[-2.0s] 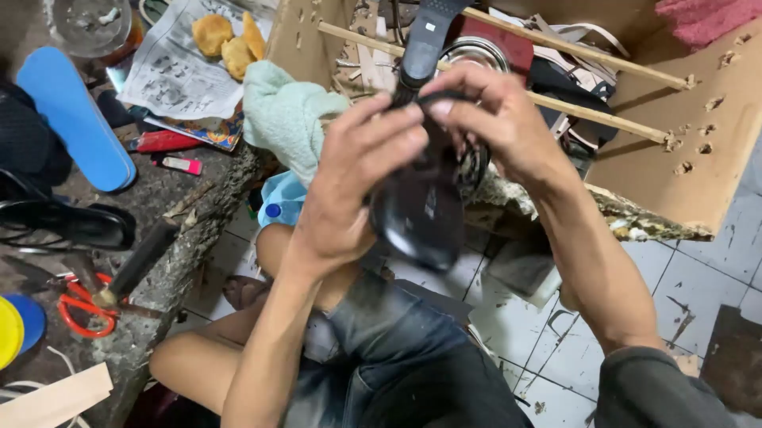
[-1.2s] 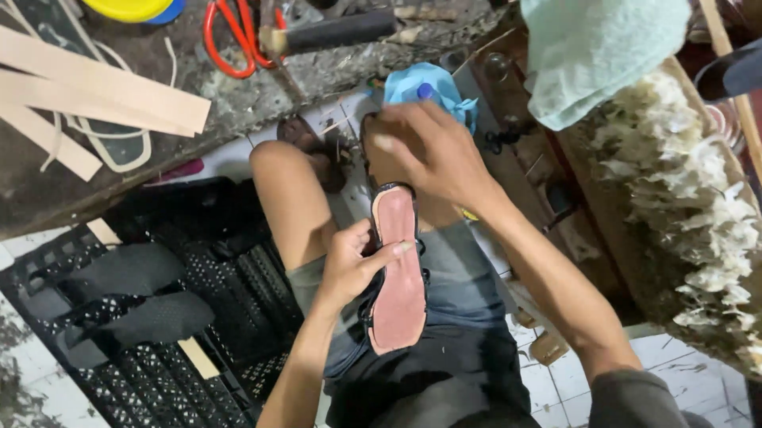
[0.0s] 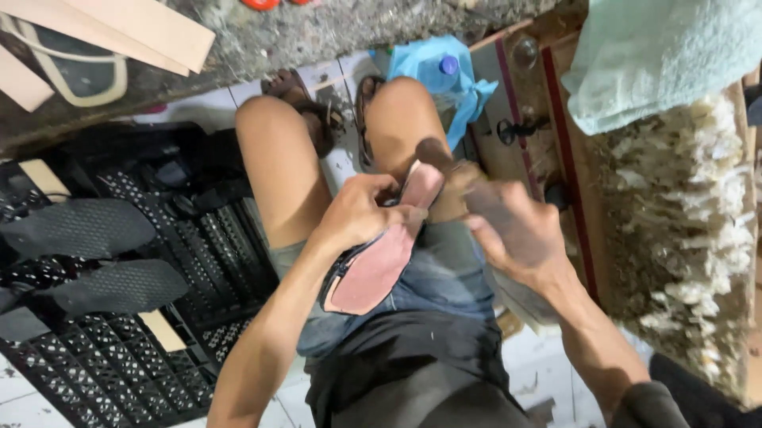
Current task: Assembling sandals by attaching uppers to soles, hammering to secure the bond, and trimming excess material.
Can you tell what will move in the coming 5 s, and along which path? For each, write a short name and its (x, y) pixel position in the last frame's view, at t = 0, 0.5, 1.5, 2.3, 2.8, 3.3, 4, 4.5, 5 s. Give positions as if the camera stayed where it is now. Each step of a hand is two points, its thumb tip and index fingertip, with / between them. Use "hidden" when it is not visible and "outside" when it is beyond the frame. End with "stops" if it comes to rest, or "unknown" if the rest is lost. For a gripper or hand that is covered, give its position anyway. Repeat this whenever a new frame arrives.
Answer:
black strappy sandal with pink underside: (387, 244) (389, 249) (417, 255) (360, 220) (355, 218) (358, 217) (367, 225) (364, 223) (363, 216)
cobbler's hammer: (476, 196) (458, 201) (529, 199) (541, 216) (542, 220) (530, 243) (482, 289) (479, 267) (348, 57)
left hand: (411, 211)/(396, 204) (416, 222)/(401, 212) (426, 233)/(415, 229) (349, 223)/(325, 204) (334, 231)/(317, 223) (335, 233)/(319, 228) (343, 238)/(325, 232) (349, 237)/(329, 229) (322, 238)/(303, 218)
right hand: (470, 215)/(480, 198) (461, 218)/(471, 197) (515, 216)/(502, 255) (533, 243)/(512, 242) (513, 241)/(495, 265) (524, 262)/(493, 282) (472, 297)/(467, 314) (465, 282)/(468, 287) (367, 84)/(365, 47)

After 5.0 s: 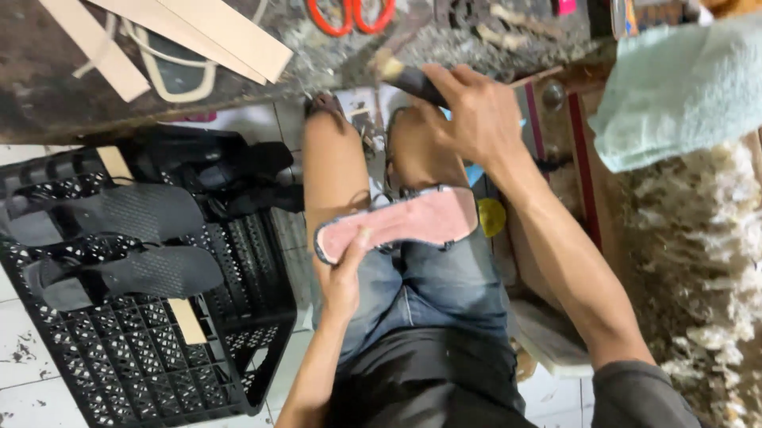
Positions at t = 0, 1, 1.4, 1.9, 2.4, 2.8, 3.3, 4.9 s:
black strappy sandal with pink underside: (399, 222) (396, 202) (396, 202) (396, 202) (390, 212) (398, 223) (396, 225) (390, 233)
cobbler's hammer: (407, 78) (508, 46) (512, 7) (515, 29) stops
small beige strip piece: hidden outside (412, 37) (435, 113) (404, 215) (391, 240) (379, 233) (378, 229)
left hand: (363, 235)/(346, 216) (386, 1)/outside (408, 0)/outside (418, 116)/(420, 97) (355, 221)/(327, 192) (372, 249)/(350, 211) (366, 254)/(350, 219) (359, 223)/(355, 217)
right hand: (422, 101)/(425, 70) (515, 60)/(521, 22) (514, 26)/outside (461, 117)/(456, 96) (427, 212)/(424, 201) (408, 243)/(410, 230) (393, 231)/(391, 227) (392, 223)/(390, 219)

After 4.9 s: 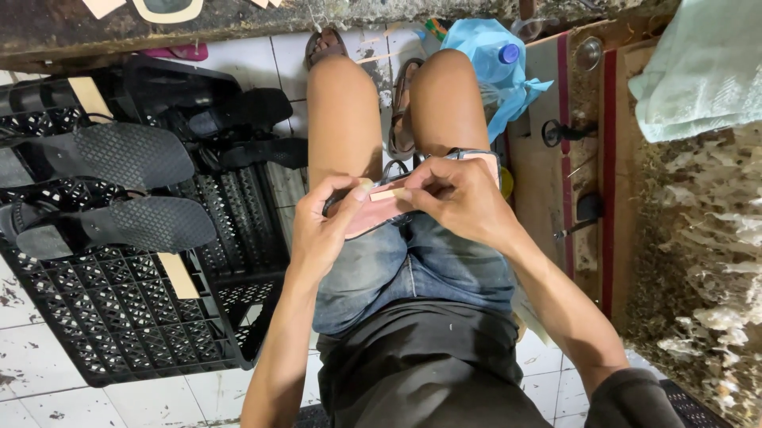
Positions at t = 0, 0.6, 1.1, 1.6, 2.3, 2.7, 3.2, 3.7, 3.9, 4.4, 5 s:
orange-handled scissors: hidden hidden hidden hidden (425, 72) (415, 50) (418, 40) (414, 29) stops
small beige strip piece: (387, 195) (384, 191) (380, 195) (370, 190) stops
left hand: (368, 188)/(364, 181) (368, 188)/(356, 177) (355, 195)/(351, 186) outside outside outside outside outside outside outside outside
right hand: (406, 190)/(404, 185) (402, 186)/(412, 169) (396, 31)/(407, 42) unknown

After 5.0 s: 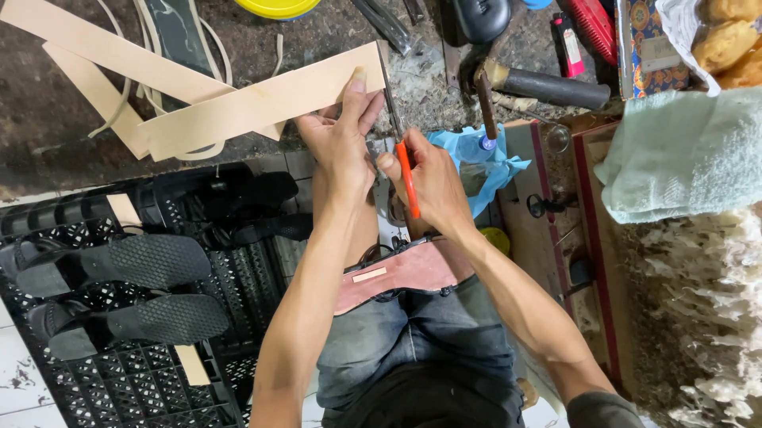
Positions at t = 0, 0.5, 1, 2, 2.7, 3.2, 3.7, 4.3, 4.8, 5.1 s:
black strappy sandal with pink underside: (400, 269) (400, 269) (400, 269) (400, 269) (400, 269) (400, 269) (405, 271) (416, 277) stops
orange-handled scissors: (400, 147) (399, 149) (398, 151) (397, 153) (329, 112) (317, 102) stops
long beige strip: (262, 105) (262, 103) (264, 103) (260, 101) (146, 57) (178, 77) stops
small beige strip piece: (369, 275) (369, 275) (369, 275) (369, 275) (369, 275) (369, 275) (386, 270) (395, 279) stops
small beige strip piece: hidden hidden hidden (402, 86) (402, 86) (393, 85) (410, 267) (404, 340) (402, 335) (405, 326)
left hand: (358, 81)/(333, 74) (363, 78)/(345, 66) (365, 79)/(348, 69) (361, 79)/(352, 69) (255, 107)/(184, 88) (352, 252)/(321, 234) (391, 312)/(373, 272) (386, 313)/(380, 293) (392, 326)/(370, 289) (385, 317)/(368, 286)
right hand: (379, 154)/(416, 165) (383, 158)/(400, 161) (378, 160)/(412, 167) (379, 162)/(397, 163) (339, 135)/(347, 107) (415, 98)/(410, 87) (423, 261)/(417, 252) (418, 321)/(415, 316) (413, 317)/(413, 312) (428, 305)/(437, 292)

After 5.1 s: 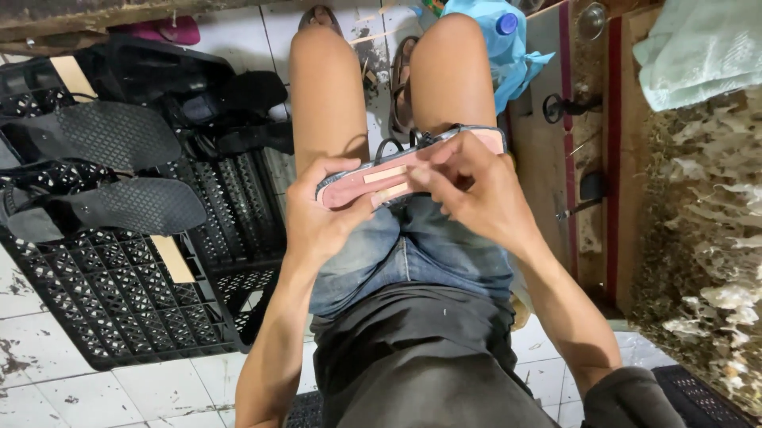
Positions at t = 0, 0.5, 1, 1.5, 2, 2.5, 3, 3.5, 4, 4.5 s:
black strappy sandal with pink underside: (411, 170) (403, 187) (469, 210) (605, 220) outside outside (451, 211) (430, 222) (408, 253) (403, 258)
small beige strip piece: (385, 175) (394, 183) (469, 190) (590, 198) outside (761, 189) (448, 180) (437, 202) hidden hidden
small beige strip piece: (392, 191) (402, 204) (482, 221) (663, 214) outside outside (470, 186) (441, 210) hidden hidden
black heeled outsole: hidden hidden outside outside outside outside (516, 229) (478, 265) (435, 267) (442, 270)
left hand: (372, 197)/(353, 161) (377, 202)/(355, 156) (470, 201)/(459, 174) (615, 180)/(615, 155) outside outside (455, 153)/(440, 115) (396, 141)/(419, 117) (396, 189)/(429, 168) (399, 193)/(429, 172)
right hand: (420, 177)/(432, 162) (415, 184)/(415, 153) (475, 213)/(488, 206) outside outside outside (541, 193)/(549, 190) (488, 230)/(502, 176) (449, 253)/(462, 199) (453, 255)/(465, 201)

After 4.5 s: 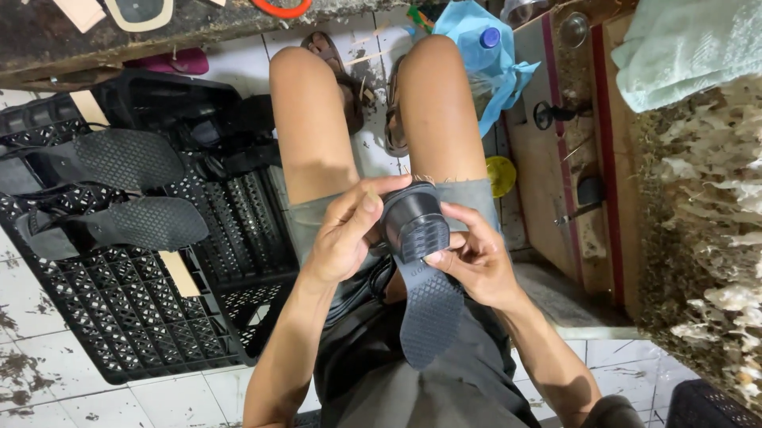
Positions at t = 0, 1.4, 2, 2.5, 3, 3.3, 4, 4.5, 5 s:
black strappy sandal with pink underside: (383, 262) (380, 246) (355, 258) (432, 206) (435, 211) (438, 210) (439, 208) stops
black heeled outsole: (425, 273) (421, 279) (384, 254) (450, 240) (454, 260) (459, 254) (456, 250) stops
left hand: (373, 198)/(403, 179) (421, 249)/(398, 181) (361, 244)/(345, 204) (387, 293)/(380, 234) (407, 281)/(406, 256) (410, 279)/(408, 261) (411, 277)/(406, 270) (415, 271)/(403, 275) (420, 260)/(404, 269)
right hand: (436, 258)/(445, 206) (425, 261)/(436, 210) (419, 301)/(402, 223) (482, 230)/(467, 223) (430, 286)/(435, 260) (429, 260)/(443, 249) (430, 254)/(440, 248) (450, 240)/(461, 227) (452, 240)/(461, 224)

